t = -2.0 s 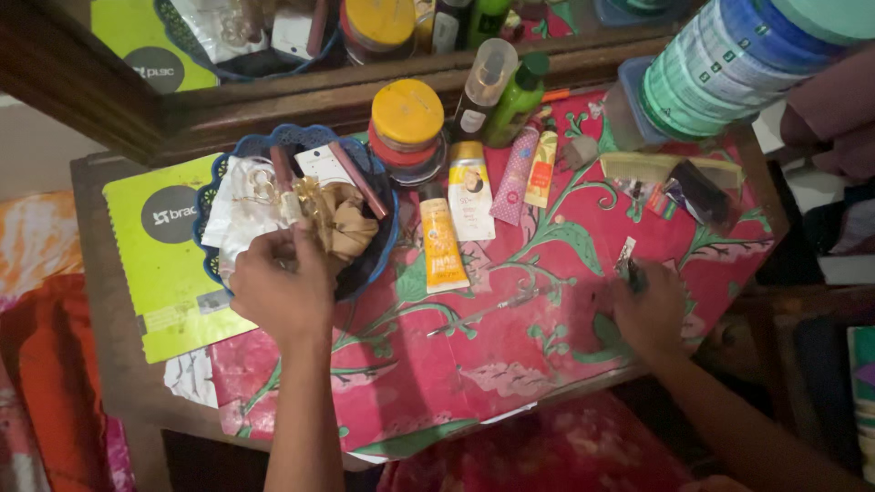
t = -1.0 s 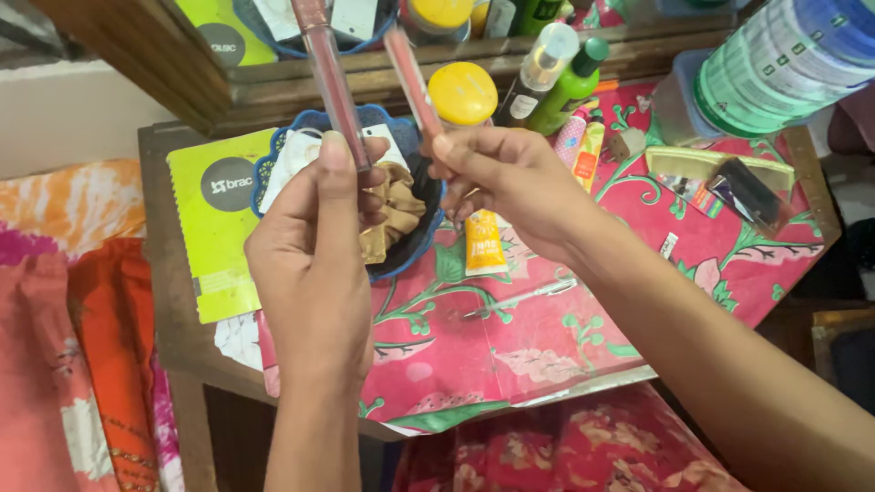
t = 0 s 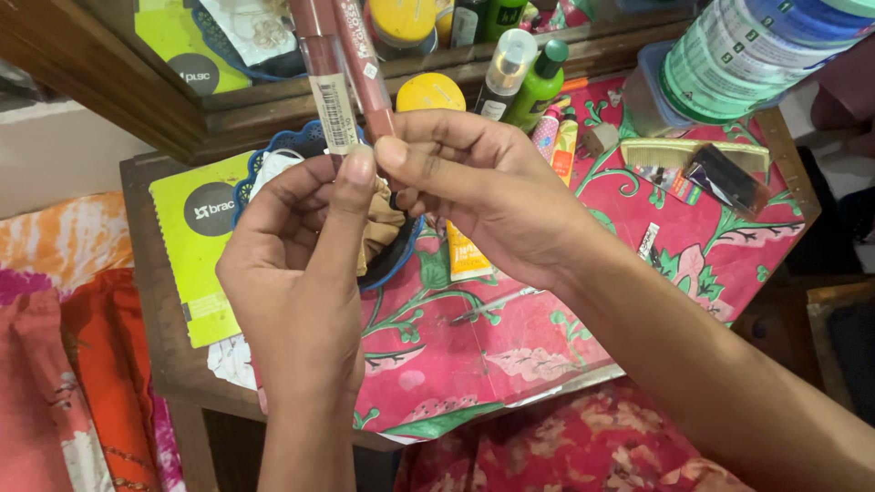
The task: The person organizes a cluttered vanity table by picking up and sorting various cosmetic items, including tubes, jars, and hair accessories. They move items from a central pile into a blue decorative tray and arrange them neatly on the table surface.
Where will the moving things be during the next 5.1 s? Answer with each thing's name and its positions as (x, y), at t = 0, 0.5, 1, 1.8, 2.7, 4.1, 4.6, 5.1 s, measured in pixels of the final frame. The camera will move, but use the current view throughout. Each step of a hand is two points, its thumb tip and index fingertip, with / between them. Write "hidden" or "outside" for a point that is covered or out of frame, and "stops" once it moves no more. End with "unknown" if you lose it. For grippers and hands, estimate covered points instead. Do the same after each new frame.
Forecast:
mauve lip gloss tube: (328, 75) (314, 92) (299, 107) (275, 130) (340, 138) (326, 188) (306, 198) (306, 198)
pink lip crayon: (366, 75) (353, 90) (331, 112) (320, 117) (316, 109) (355, 155) stops
dark fine-tooth comb: (726, 180) (726, 180) (726, 180) (726, 180) (726, 180) (726, 180) (734, 174) (708, 193)
left hand: (357, 171)/(345, 165) (338, 189)/(322, 182) (303, 210)/(312, 202) (278, 217)/(312, 222) (296, 219)/(256, 219) (341, 204)/(331, 205) (584, 200)/(570, 215) (623, 222)/(607, 221)
right hand: (404, 151)/(376, 143) (388, 175)/(366, 154) (364, 187)/(333, 174) (351, 195)/(352, 166) (351, 158)/(327, 194) (447, 205)/(462, 174) (706, 201)/(746, 166) (692, 214)/(692, 209)

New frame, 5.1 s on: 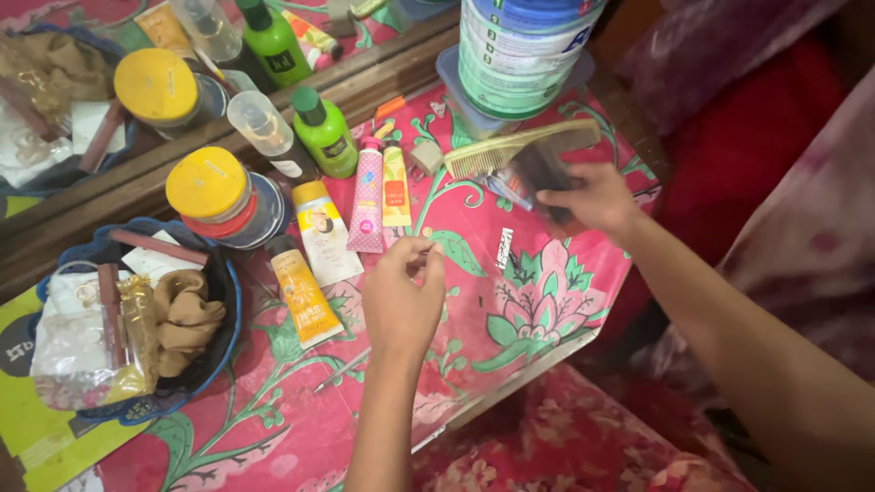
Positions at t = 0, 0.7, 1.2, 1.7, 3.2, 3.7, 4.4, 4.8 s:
long pale yellow comb: (522, 145) (522, 145) (522, 145) (522, 145) (522, 145) (522, 145) (466, 179) (451, 176)
dark fine-tooth comb: (544, 178) (588, 180) stops
shiny black hair clip: (505, 247) (515, 244) hidden hidden (459, 286) stops
bunch of small hair pins: hidden hidden (464, 278) (452, 276) (433, 295) (439, 284) (409, 322) (413, 320)
left hand: (439, 249)/(430, 248) (486, 284)/(462, 257) (484, 260)/(471, 252) (407, 254)/(429, 259) (409, 228)/(418, 245) (386, 227)/(408, 242) (391, 248)/(400, 265) (393, 248)/(406, 260)
right hand: (545, 198)/(548, 190) (493, 253)/(497, 211) (516, 231)/(513, 222) (448, 287)/(438, 256) (488, 191)/(503, 197) (473, 253)/(458, 247) (497, 211)/(501, 195) (450, 193)/(460, 176)

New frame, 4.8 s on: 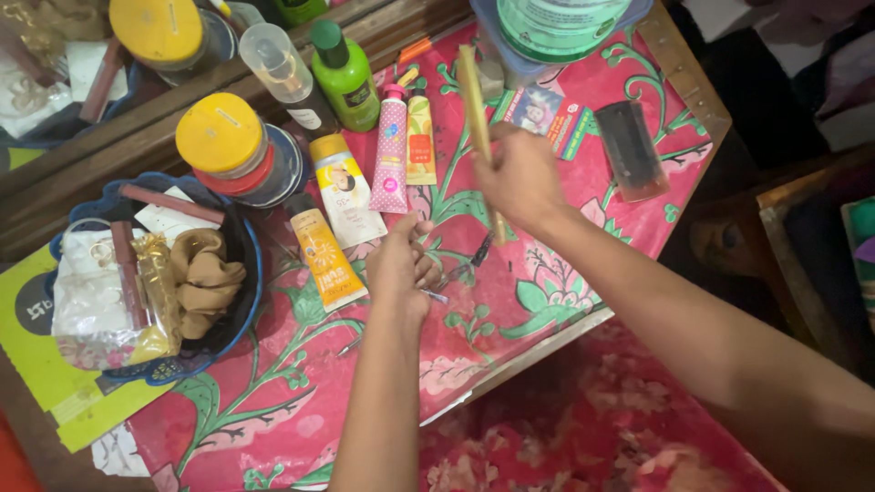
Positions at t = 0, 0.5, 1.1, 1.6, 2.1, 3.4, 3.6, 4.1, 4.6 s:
long pale yellow comb: (480, 137) (458, 130) stops
dark fine-tooth comb: (630, 150) (622, 135) (446, 141) (425, 140) stops
colorful printed card: (545, 119) (545, 119) (545, 119) (534, 126) (544, 187) (415, 266) (455, 244) (639, 209) outside
bunch of small hair pins: (431, 292) (444, 291) (444, 289) (448, 289) (434, 236) (362, 273) (362, 279) (521, 229) (692, 207)
left hand: (410, 215)/(424, 228) (428, 210)/(442, 226) (428, 207)/(439, 222) (433, 211)/(448, 224) (471, 201)/(474, 221) (420, 249)/(414, 238) (414, 242)/(401, 234) (563, 216)/(563, 228) (754, 215)/(743, 225)
right hand: (474, 156)/(485, 137) (593, 156)/(639, 120) (480, 133)/(503, 124) (542, 142)/(561, 136) (553, 179)/(546, 162) (422, 220)/(411, 216) (452, 204)/(445, 195) (599, 225)/(600, 158) (774, 238)/(779, 172)

